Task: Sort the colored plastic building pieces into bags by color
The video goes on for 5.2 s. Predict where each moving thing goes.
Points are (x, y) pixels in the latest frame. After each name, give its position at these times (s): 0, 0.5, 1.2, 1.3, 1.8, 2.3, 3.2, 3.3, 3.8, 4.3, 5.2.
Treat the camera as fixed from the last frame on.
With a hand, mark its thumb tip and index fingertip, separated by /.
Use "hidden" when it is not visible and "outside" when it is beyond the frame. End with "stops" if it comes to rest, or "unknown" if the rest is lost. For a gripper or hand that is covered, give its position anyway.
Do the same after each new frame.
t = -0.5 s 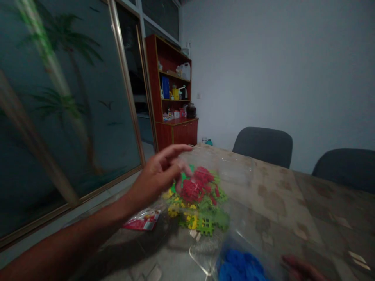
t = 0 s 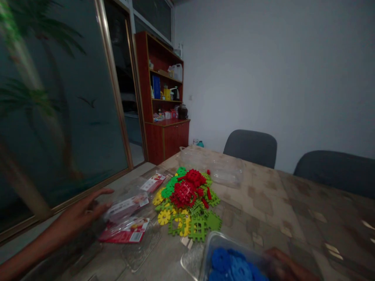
clear plastic lid: (159, 203) (126, 209) (136, 199) stops
clear plastic container: hidden (236, 194) (216, 176) (216, 176) (224, 177) (250, 188) (316, 244) (317, 250) outside outside (338, 237)
clear plastic container: (226, 175) (226, 175) (226, 175) (226, 175) (226, 175) (226, 175) (226, 175) (226, 175) (226, 175) (228, 175) (244, 169)
bunch of blue plastic pieces: hidden (238, 192) (204, 182) (203, 184) (220, 195) stops

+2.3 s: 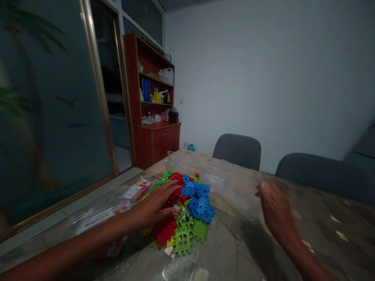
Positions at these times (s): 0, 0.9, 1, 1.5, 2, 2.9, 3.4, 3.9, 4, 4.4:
clear plastic container: (234, 191) (293, 242) (293, 248) outside (346, 260) (312, 232) (315, 234) (318, 242) (319, 243) (306, 230)
clear plastic container: (214, 179) (214, 179) (214, 179) (214, 179) (215, 178) (230, 173) (286, 262) outside outside outside
left hand: (175, 208)/(183, 187) (208, 181)/(213, 182) (209, 180)/(214, 182) (210, 184)/(218, 179) (213, 183)/(219, 173) (226, 179)/(227, 180) (258, 238)/(263, 244) outside outside outside
right hand: (262, 184)/(251, 184) (318, 233)/(304, 244) (318, 236)/(304, 246) (370, 268)/outside outside/(372, 263) (335, 221)/(335, 224) (354, 241)/(344, 236) (373, 265)/(362, 267) (369, 276)/(358, 267) (342, 247)/(328, 245)

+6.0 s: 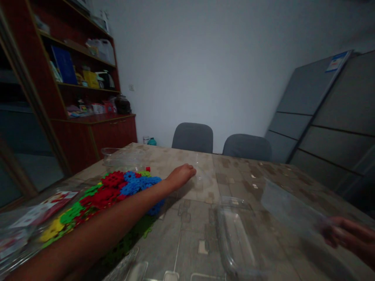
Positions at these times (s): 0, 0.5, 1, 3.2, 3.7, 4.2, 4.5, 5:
clear plastic container: (239, 237) (239, 237) (239, 237) (247, 243) (241, 240) (238, 237) stops
clear plastic container: (199, 173) (211, 177) (211, 178) (276, 235) stops
clear plastic container: (123, 162) (123, 162) (123, 162) (123, 162) (123, 162) (124, 158) (126, 160) (146, 155)
left hand: (195, 179)/(195, 174) (209, 183)/(209, 179) (208, 182)/(208, 177) (237, 210)/(241, 195) (222, 213)/(229, 202) (108, 158)/(118, 151) (115, 163)/(119, 156) (137, 164)/(135, 166)

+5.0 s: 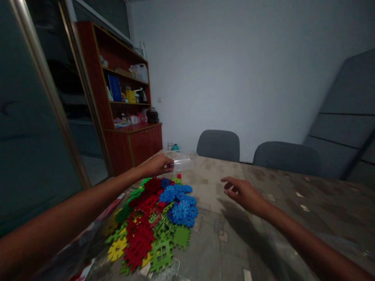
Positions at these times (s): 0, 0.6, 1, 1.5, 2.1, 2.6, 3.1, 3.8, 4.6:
clear plastic container: (179, 162) (242, 181) (265, 201) (269, 204) (280, 212) stops
clear plastic container: (172, 166) (172, 166) (190, 167) (209, 168) (229, 170) (319, 192) (336, 221) (320, 230) (320, 230)
bunch of blue plastic pieces: (180, 204) (180, 204) (180, 204) (180, 204) (180, 204) (180, 204) (180, 204) (180, 204) (193, 202)
pile of red, green and yellow plastic pieces: (146, 226) (146, 226) (146, 226) (146, 226) (146, 226) (146, 226) (146, 226) (153, 227) (158, 231)
left hand: (172, 171)/(170, 173) (221, 184)/(224, 186) (178, 168)/(181, 163) unknown
right hand: (227, 190)/(219, 182) (266, 191)/(259, 193) (275, 212)/(273, 216) (272, 201)/(277, 212) (266, 177)/(257, 170) (312, 194)/(313, 193) (293, 207)/(286, 198) unknown

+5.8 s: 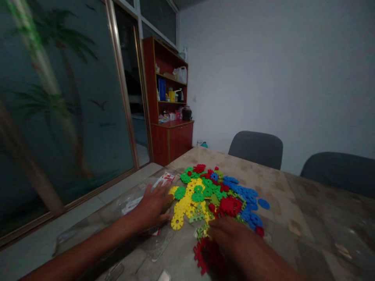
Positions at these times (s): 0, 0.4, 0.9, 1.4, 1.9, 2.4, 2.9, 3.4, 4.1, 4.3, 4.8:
bunch of blue plastic pieces: (247, 203) (247, 203) (247, 203) (247, 203) (247, 203) (247, 203) (257, 196) (271, 204) (258, 200) (253, 199) (247, 213)
pile of red, green and yellow plastic pieces: (211, 207) (202, 197) (203, 201) (217, 202) (218, 205) (236, 239) (245, 243) (226, 219) (256, 243) (244, 238) (256, 251)
left hand: (166, 217)/(175, 198) (161, 212)/(169, 203) (165, 214)/(172, 208) (201, 174)/(199, 168) (208, 175)/(205, 172) (230, 195)/(228, 194) (218, 182)/(219, 177) (200, 185)/(198, 180) (221, 266)/(226, 215) outside/(215, 245) outside/(242, 229)
right hand: (220, 255)/(206, 248) (175, 205)/(170, 196) (192, 231)/(187, 221) (206, 173)/(206, 169) (209, 179)/(209, 174) (231, 202)/(231, 196) (261, 191)/(262, 187) unknown

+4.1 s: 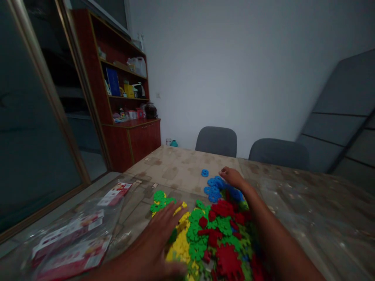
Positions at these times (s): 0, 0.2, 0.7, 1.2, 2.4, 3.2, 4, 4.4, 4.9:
bunch of blue plastic pieces: (218, 189) (215, 188) (209, 203) (207, 200) (218, 211) (224, 202) (218, 197) (213, 196) (215, 209)
pile of red, green and yellow plastic pieces: (205, 234) (200, 232) (206, 243) (195, 234) (212, 253) (208, 248) (207, 247) (206, 251) (204, 250)
left hand: (182, 267)/(187, 213) outside/(179, 246) outside/(201, 222) (171, 206)/(163, 192) (204, 271)/(200, 223) outside/(209, 251) (195, 205)/(193, 192) (196, 211)/(200, 202) (188, 206)/(188, 194)
right hand: (216, 181)/(216, 177) (216, 183)/(217, 179) (204, 212)/(209, 212) (198, 176)/(199, 171) (219, 263)/(225, 234) (233, 208)/(237, 206) (226, 195)/(228, 191) (215, 197)/(217, 198) (197, 196)/(200, 193)

